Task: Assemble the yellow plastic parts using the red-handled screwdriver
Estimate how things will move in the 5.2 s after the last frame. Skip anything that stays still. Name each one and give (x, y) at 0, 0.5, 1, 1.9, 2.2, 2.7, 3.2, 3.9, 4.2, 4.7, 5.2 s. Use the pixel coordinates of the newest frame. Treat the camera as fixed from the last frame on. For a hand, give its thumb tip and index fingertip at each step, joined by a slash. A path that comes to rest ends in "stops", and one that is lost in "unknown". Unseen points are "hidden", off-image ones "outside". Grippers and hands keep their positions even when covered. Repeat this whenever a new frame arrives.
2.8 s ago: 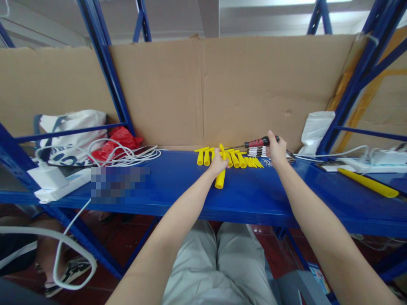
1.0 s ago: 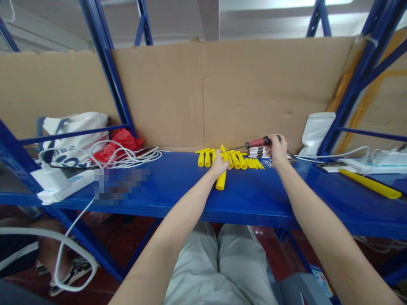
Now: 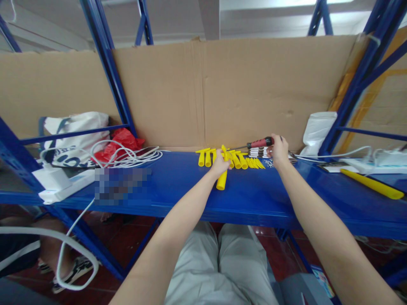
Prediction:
red and black screwdriver: (258, 143) (257, 144) (257, 144) (258, 143) (258, 143) (257, 143) (257, 144) (258, 154) (245, 160) (242, 169) (242, 169)
left hand: (231, 161)/(226, 152) (230, 161)/(226, 152) (231, 161)/(226, 152) (231, 161)/(226, 152) (231, 161)/(227, 152) (230, 160)/(227, 152) (230, 161)/(227, 152) (231, 160)/(227, 151) (230, 160)/(227, 150) (234, 162)/(231, 152) (240, 165)/(238, 154)
right hand: (271, 129)/(272, 137) (270, 129)/(272, 138) (271, 129)/(272, 138) (269, 128)/(273, 139) (270, 128)/(271, 138) (271, 128)/(273, 139) (269, 129)/(272, 139) (264, 135)/(266, 142) (245, 152)/(254, 159) (240, 163)/(246, 163) (239, 153)/(241, 153)

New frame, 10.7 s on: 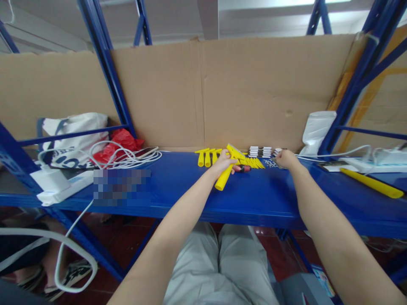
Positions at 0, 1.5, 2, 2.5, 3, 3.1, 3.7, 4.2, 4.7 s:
left hand: (237, 161)/(233, 152) (239, 156)/(243, 154) (236, 158)/(231, 151) (240, 161)/(236, 152) (242, 162)/(238, 152) (241, 162)/(237, 152) (241, 162)/(236, 153) (241, 162)/(238, 152) (244, 163)/(242, 156)
right hand: (277, 157)/(275, 162) (248, 150)/(240, 147) (273, 152)/(262, 152) (268, 149)/(261, 150) (248, 156)/(250, 156) (255, 152)/(255, 152) unknown

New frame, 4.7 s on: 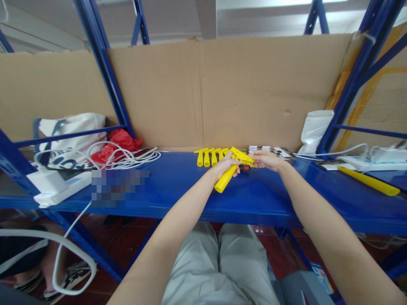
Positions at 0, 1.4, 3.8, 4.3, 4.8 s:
yellow plastic scraper: (229, 173) (228, 171) (194, 157) stops
left hand: (243, 162)/(241, 155) (237, 159)/(234, 152) (197, 155)/(194, 153) (199, 157)/(196, 153) (199, 159)/(197, 152)
right hand: (247, 156)/(247, 158) (253, 160)/(253, 160) (244, 155)/(241, 151) (242, 156)/(239, 154) (241, 156)/(238, 155)

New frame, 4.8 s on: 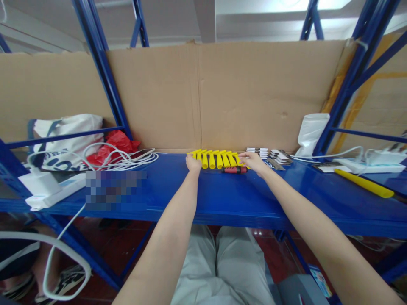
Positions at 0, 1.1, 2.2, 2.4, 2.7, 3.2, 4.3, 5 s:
yellow plastic scraper: (359, 180) (359, 180) (345, 165) (344, 163) (324, 133) (248, 126) (230, 156) (219, 155)
black and white packaging card: (330, 169) (330, 169) (325, 161) (325, 160) (311, 133) (240, 122) (227, 146) (224, 150)
left hand: (197, 161)/(195, 154) (198, 159)/(195, 152) (219, 157)/(224, 151) (220, 158)/(225, 151) (221, 159)/(226, 152) (226, 152)/(220, 141) (221, 147)/(228, 150) (205, 143)/(215, 143)

